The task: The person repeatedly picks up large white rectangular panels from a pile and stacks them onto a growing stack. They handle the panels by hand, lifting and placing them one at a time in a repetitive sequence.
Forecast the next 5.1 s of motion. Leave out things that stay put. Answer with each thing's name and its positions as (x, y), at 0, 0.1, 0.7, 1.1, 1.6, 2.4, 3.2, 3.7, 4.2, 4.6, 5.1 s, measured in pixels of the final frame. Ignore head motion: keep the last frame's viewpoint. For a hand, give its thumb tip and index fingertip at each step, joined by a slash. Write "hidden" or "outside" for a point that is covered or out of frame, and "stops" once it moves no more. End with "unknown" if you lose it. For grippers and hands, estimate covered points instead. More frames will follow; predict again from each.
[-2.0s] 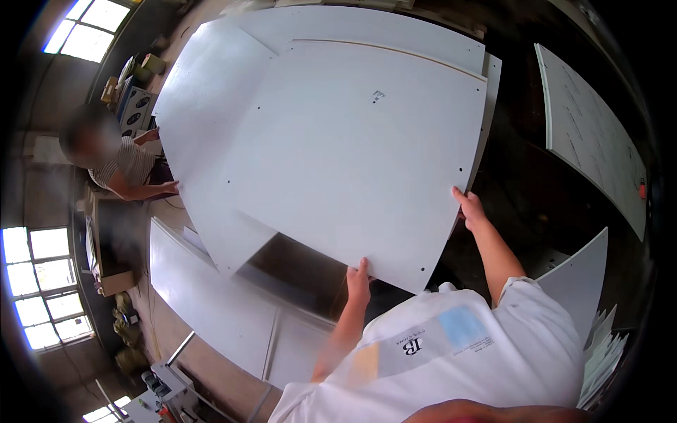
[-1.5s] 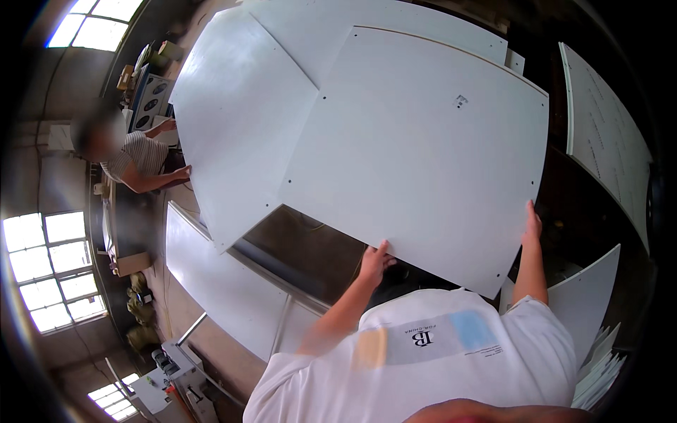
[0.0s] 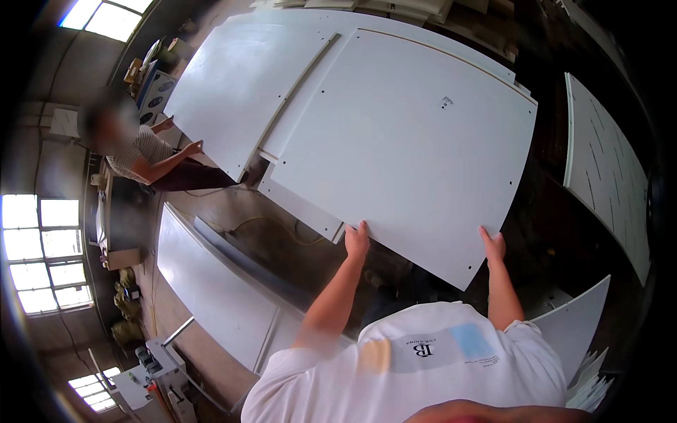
white grooved panel with small label: (413, 148) (408, 143) (402, 127) (391, 133) (374, 143) stops
white grooved panel with notched corner: (284, 338) (284, 338) (284, 338) (284, 338) (284, 338) (284, 338) (284, 338) (284, 338) (284, 338) (320, 353) (328, 330)
white grooved panel with label and drill holes: (212, 280) (212, 280) (212, 280) (212, 280) (212, 280) (212, 280) (212, 280) (212, 280) (212, 280) (212, 280) (253, 310)
left hand: (364, 222)/(358, 229) (359, 216)/(351, 222) (358, 193)/(332, 192) (355, 200)/(337, 195) (375, 334)/(375, 332) (372, 367)/(374, 365) (339, 350)/(342, 346) (364, 365)/(368, 362) (363, 373)/(369, 370) (363, 371)/(368, 370) (380, 336)/(383, 331)
right hand: (482, 228)/(488, 231) (479, 221)/(487, 225) (469, 194)/(490, 194) (469, 186)/(489, 184) (418, 225)/(421, 212) (369, 322)/(372, 314) (320, 301)/(326, 298) (324, 310)/(329, 308) (386, 322)/(390, 318) (385, 340)/(391, 337) (377, 314)/(385, 316)

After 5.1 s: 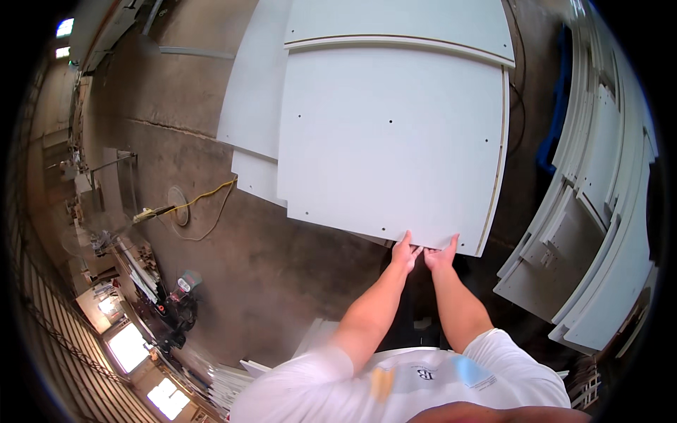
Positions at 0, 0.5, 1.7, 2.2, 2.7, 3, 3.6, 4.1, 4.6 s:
white grooved panel with notched corner: (389, 143) (420, 156) (565, 263) (608, 314) (618, 316) (619, 320) (621, 329) (624, 316) (619, 302)
white grooved panel with label and drill holes: (397, 16) outside (582, 23) hidden hidden hidden hidden hidden hidden
left hand: (408, 232)/(412, 232) (311, 181)/(298, 186) (331, 203)/(334, 210) (481, 278)/(468, 279) (533, 310)/(520, 304) (543, 307)/(529, 301) (558, 315)/(551, 297) (555, 310)/(548, 297) (625, 157)/(617, 156)
right hand: (456, 231)/(438, 232) (475, 268)/(461, 264) (534, 343)/(523, 333) (578, 343)/(570, 339) (543, 345)/(528, 348) (545, 343)/(532, 341) (558, 346)/(545, 345) (555, 344)/(547, 339) (552, 362)/(545, 367)

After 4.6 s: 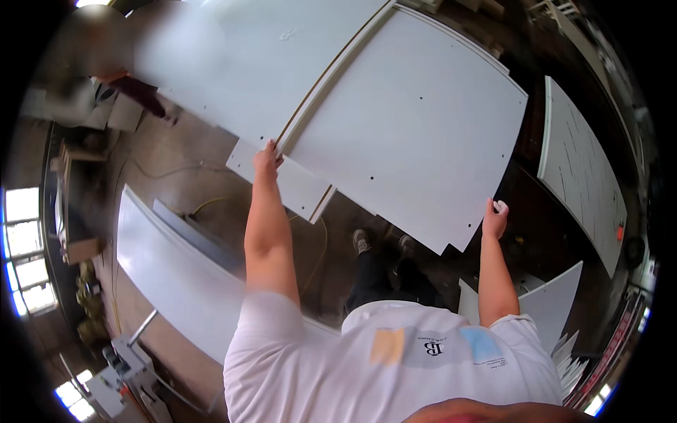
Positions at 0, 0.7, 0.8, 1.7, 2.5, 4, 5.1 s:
white grooved panel with notched corner: (418, 125) (486, 146) (486, 146) hidden hidden hidden hidden
white grooved panel with label and drill holes: (270, 53) (332, 100) (357, 121) (480, 262) (520, 329) hidden hidden
long white panel: hidden hidden hidden hidden hidden (272, 344) (256, 333)
left hand: (271, 140)/(276, 147) (378, 248)/(380, 249) (339, 232)/(339, 233) (343, 237)/(341, 237) (492, 276)/(488, 262) (333, 348)/(334, 345) (322, 366)/(330, 358)
right hand: (491, 199)/(498, 202) (406, 192)/(391, 199) (437, 213)/(420, 219) (478, 358)/(465, 360) (472, 386)/(469, 388) (399, 328)/(402, 327) (335, 359)/(338, 352)

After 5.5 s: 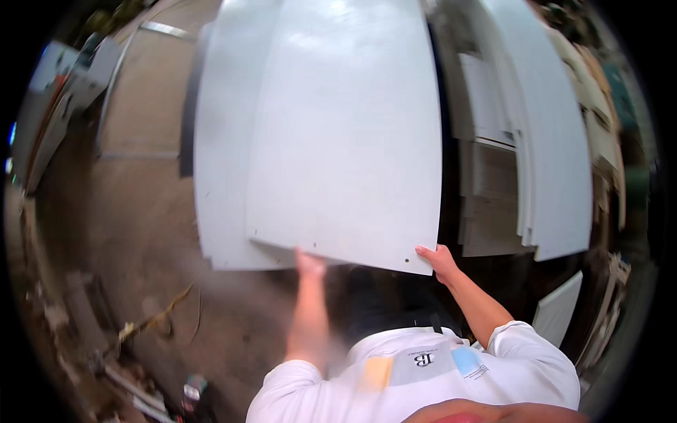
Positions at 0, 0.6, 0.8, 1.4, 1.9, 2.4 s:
long white panel: (344, 122) (416, 116) (456, 114) (558, 144) (552, 145) (563, 160)
left hand: (297, 247)/(311, 238) (337, 247)/(343, 247) (369, 251)/(374, 251) (536, 262)/(533, 260) (500, 239)/(494, 239) (505, 245)/(500, 240)
right hand: (419, 248)/(416, 248) (515, 231)/(511, 230) (534, 228)/(529, 227) (563, 225)/(570, 224) (551, 222)/(562, 220) (539, 221)/(549, 215)

